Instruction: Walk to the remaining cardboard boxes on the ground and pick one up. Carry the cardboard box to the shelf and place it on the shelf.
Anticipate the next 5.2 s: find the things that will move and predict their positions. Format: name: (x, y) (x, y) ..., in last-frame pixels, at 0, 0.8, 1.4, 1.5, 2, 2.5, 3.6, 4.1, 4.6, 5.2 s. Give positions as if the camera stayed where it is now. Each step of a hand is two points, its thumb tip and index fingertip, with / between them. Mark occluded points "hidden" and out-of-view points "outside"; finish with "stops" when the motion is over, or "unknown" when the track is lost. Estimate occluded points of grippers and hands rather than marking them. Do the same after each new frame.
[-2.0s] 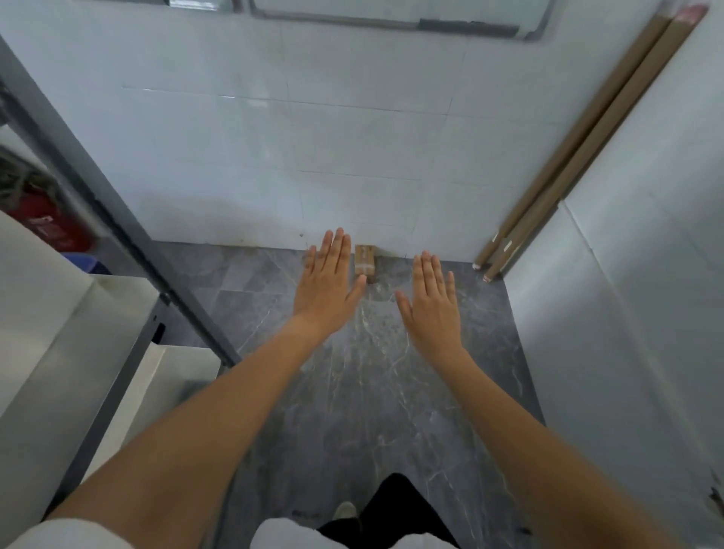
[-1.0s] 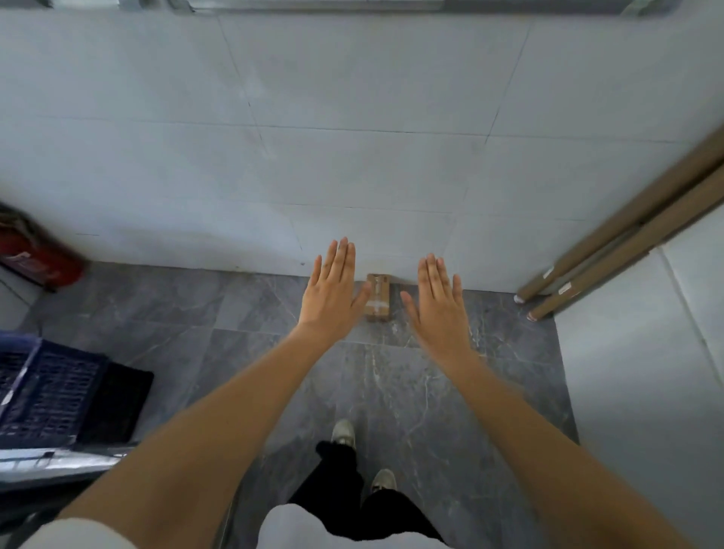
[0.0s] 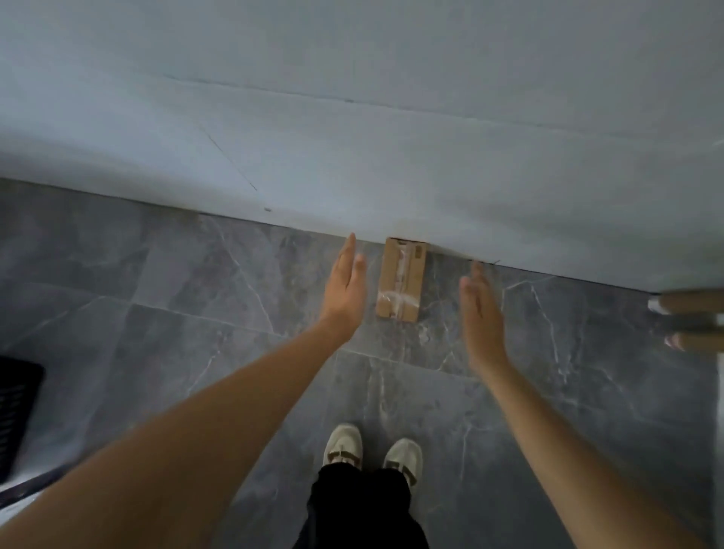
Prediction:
small cardboard box with green 济南 note: (402, 280) (407, 291) (688, 142) hidden hidden hidden hidden hidden hidden hidden
left hand: (362, 256)/(353, 236) (386, 270)/(386, 258) outside unknown
right hand: (462, 282)/(472, 264) (426, 269)/(419, 266) unknown

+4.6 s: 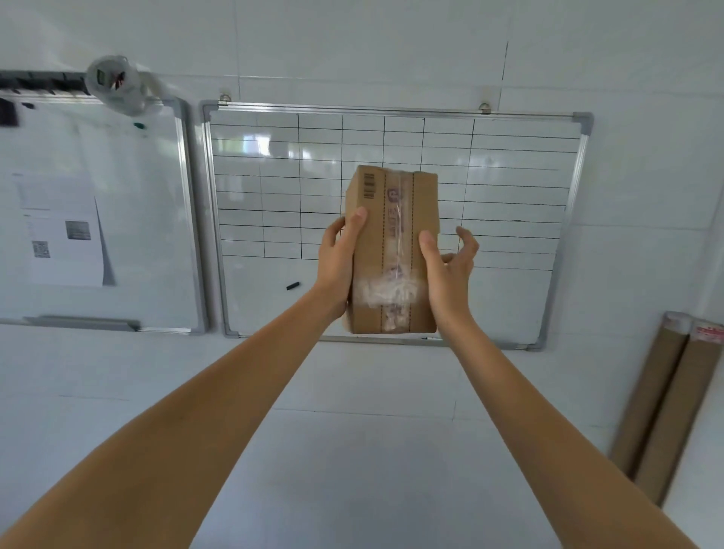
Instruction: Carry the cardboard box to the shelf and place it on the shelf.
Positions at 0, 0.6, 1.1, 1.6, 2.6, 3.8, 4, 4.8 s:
small cardboard box with green 济南 note: (393, 251) (415, 256) (397, 282) (401, 304) (388, 247) (412, 268) (381, 270) (192, 324)
left hand: (369, 210)/(361, 221) (402, 215)/(386, 229) (390, 242)/(396, 258) (410, 265)/(411, 283) (383, 228)/(358, 226) (384, 232)/(385, 221) (350, 237)/(353, 221) (147, 282)/(163, 271)
right hand: (419, 230)/(443, 230) (419, 239)/(462, 232) (445, 226)/(465, 211) (430, 246)/(430, 251) (408, 280)/(446, 287) (446, 237)/(417, 237) (418, 237)/(382, 239) (227, 281)/(183, 287)

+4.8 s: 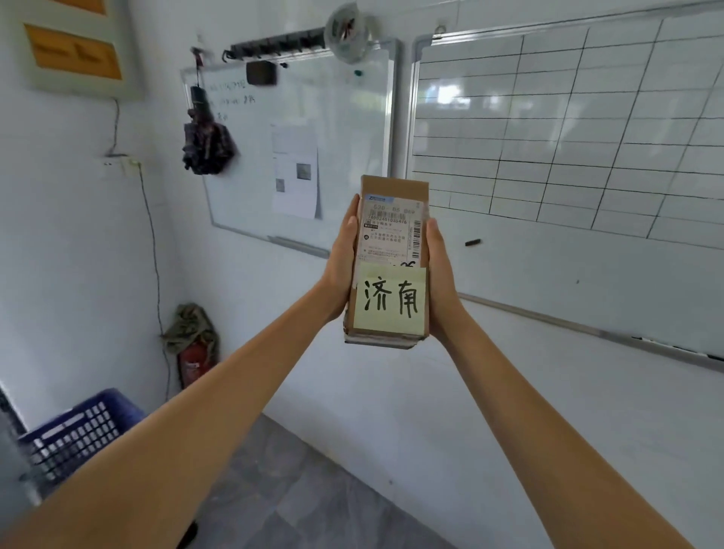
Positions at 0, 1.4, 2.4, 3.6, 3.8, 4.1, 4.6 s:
small cardboard box with green 济南 note: (389, 260) outside hidden hidden hidden hidden hidden
right hand: (427, 224)/(386, 225) outside unknown

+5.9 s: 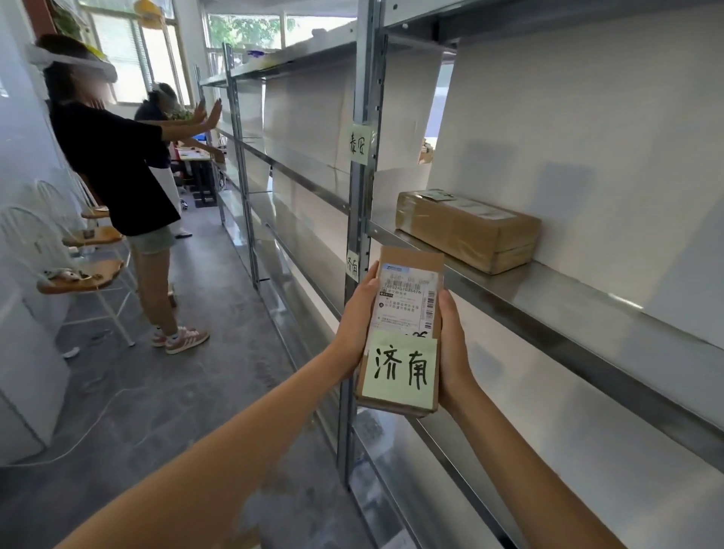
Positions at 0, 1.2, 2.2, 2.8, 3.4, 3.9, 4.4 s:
small cardboard box with green 济南 note: (403, 329) (329, 291) (308, 342) (300, 342) (342, 345) (393, 348) (422, 357)
left hand: (377, 282)/(398, 274) (320, 247)/(338, 253) (297, 306)/(317, 322) (257, 306)/(289, 334) (324, 286)/(341, 312) (378, 307)/(386, 325) (402, 331)/(406, 339)
right hand: (430, 291)/(405, 294) (352, 263)/(360, 275) (341, 325)/(353, 332) (350, 335)/(387, 361) (364, 353)/(382, 375) (420, 363)/(425, 377) (445, 375)/(449, 384)

